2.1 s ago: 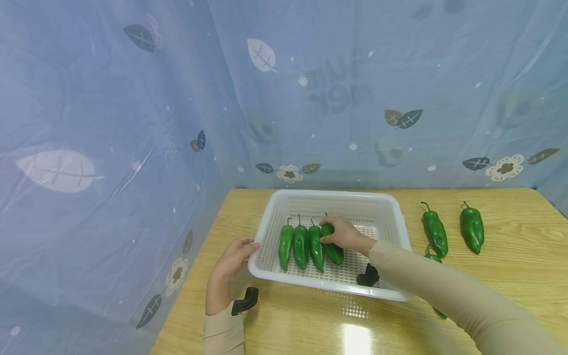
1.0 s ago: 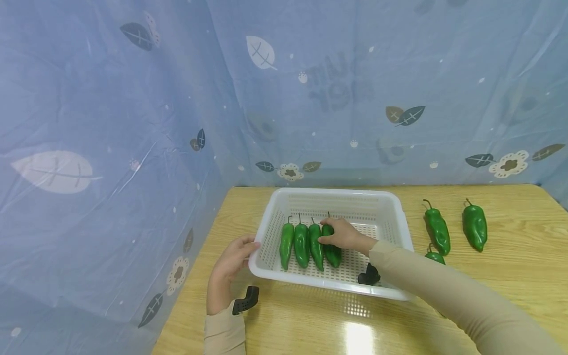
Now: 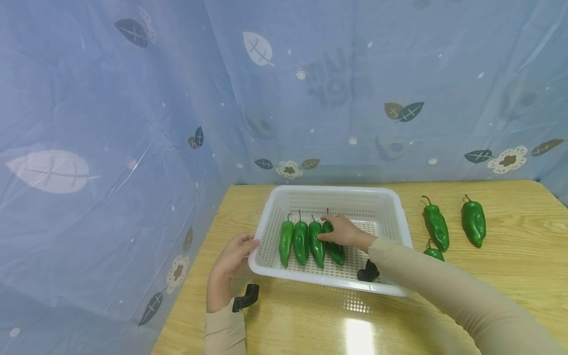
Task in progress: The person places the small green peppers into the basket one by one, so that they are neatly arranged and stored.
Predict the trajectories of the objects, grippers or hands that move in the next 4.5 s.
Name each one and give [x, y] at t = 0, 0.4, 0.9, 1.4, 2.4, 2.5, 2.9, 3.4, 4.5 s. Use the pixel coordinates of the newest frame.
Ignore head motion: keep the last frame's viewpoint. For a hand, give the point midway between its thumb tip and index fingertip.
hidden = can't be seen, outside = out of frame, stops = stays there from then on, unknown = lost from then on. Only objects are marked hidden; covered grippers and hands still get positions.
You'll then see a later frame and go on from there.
green pepper: [435, 255] [435, 255] [435, 255] [435, 255] [435, 255] [435, 255] [435, 255] [435, 255] [449, 278]
right hand: [321, 228] [324, 221] [325, 205] [338, 193] [407, 198] [417, 202] [437, 229] [442, 249] [432, 259]

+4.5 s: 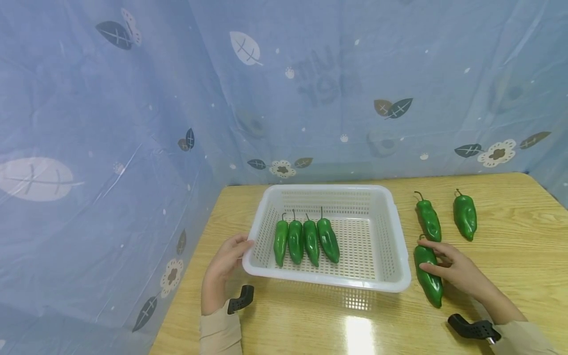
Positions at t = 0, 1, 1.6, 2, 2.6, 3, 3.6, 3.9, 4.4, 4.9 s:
green pepper: [429, 275] [429, 273] [430, 264] [428, 257] [424, 243] [417, 236] [400, 225] [390, 222] [380, 218] [365, 216]
right hand: [425, 254] [425, 253] [430, 242] [427, 235] [424, 222] [417, 214] [399, 204] [388, 201] [376, 197] [359, 197]

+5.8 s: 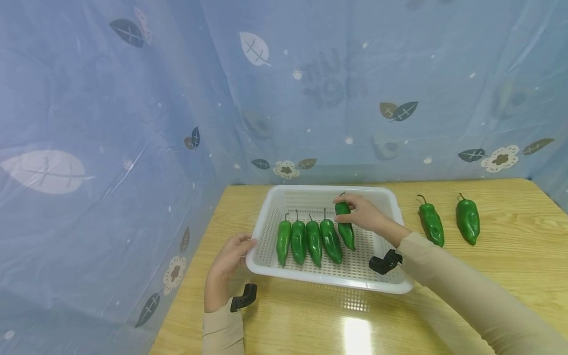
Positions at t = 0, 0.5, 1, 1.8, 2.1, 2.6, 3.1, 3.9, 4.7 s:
green pepper: [344, 225] [343, 233] [342, 237] [342, 242] stops
right hand: [336, 210] [333, 221] [333, 226] [330, 226] [330, 225] [331, 225] [337, 209] [378, 179] [448, 176]

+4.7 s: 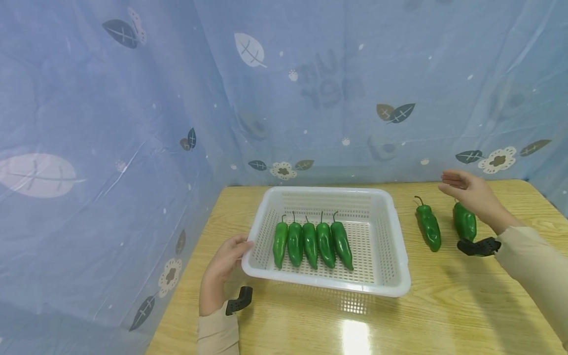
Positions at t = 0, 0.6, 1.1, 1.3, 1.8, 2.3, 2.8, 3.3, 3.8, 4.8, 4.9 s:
plump green pepper: [465, 223] [465, 223] [467, 223] [467, 223] [466, 222] [466, 224] [465, 224] [462, 225] [461, 222] [449, 215] [446, 214]
right hand: [444, 178] [467, 195] [464, 204] [462, 204] [459, 204] [460, 206] [462, 206] [460, 206] [457, 203] [447, 193] [444, 193]

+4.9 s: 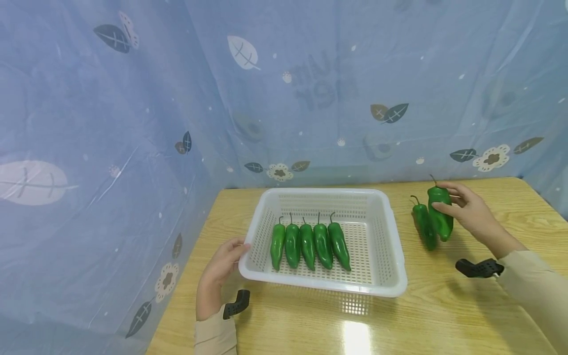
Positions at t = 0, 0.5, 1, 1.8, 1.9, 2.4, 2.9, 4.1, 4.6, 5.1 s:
plump green pepper: [440, 212] [429, 210] [418, 209] [394, 209] [390, 210] [371, 218] [358, 225] [350, 234] [351, 240] [352, 242]
right hand: [439, 191] [427, 190] [416, 189] [389, 190] [385, 190] [363, 199] [350, 208] [342, 219] [343, 226] [343, 228]

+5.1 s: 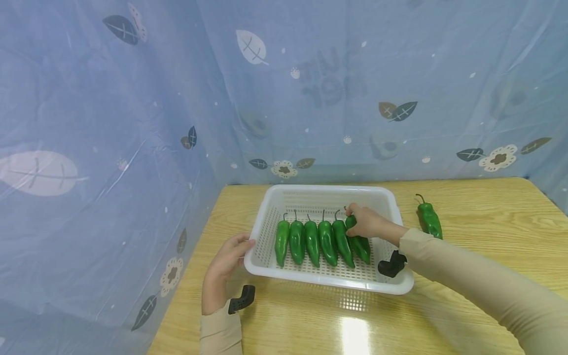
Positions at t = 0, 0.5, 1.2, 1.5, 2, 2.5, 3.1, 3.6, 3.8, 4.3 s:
right hand: [349, 225] [347, 229] [347, 227] [349, 222] [351, 213] [360, 200] [383, 187] [402, 186] [410, 188] [426, 194]

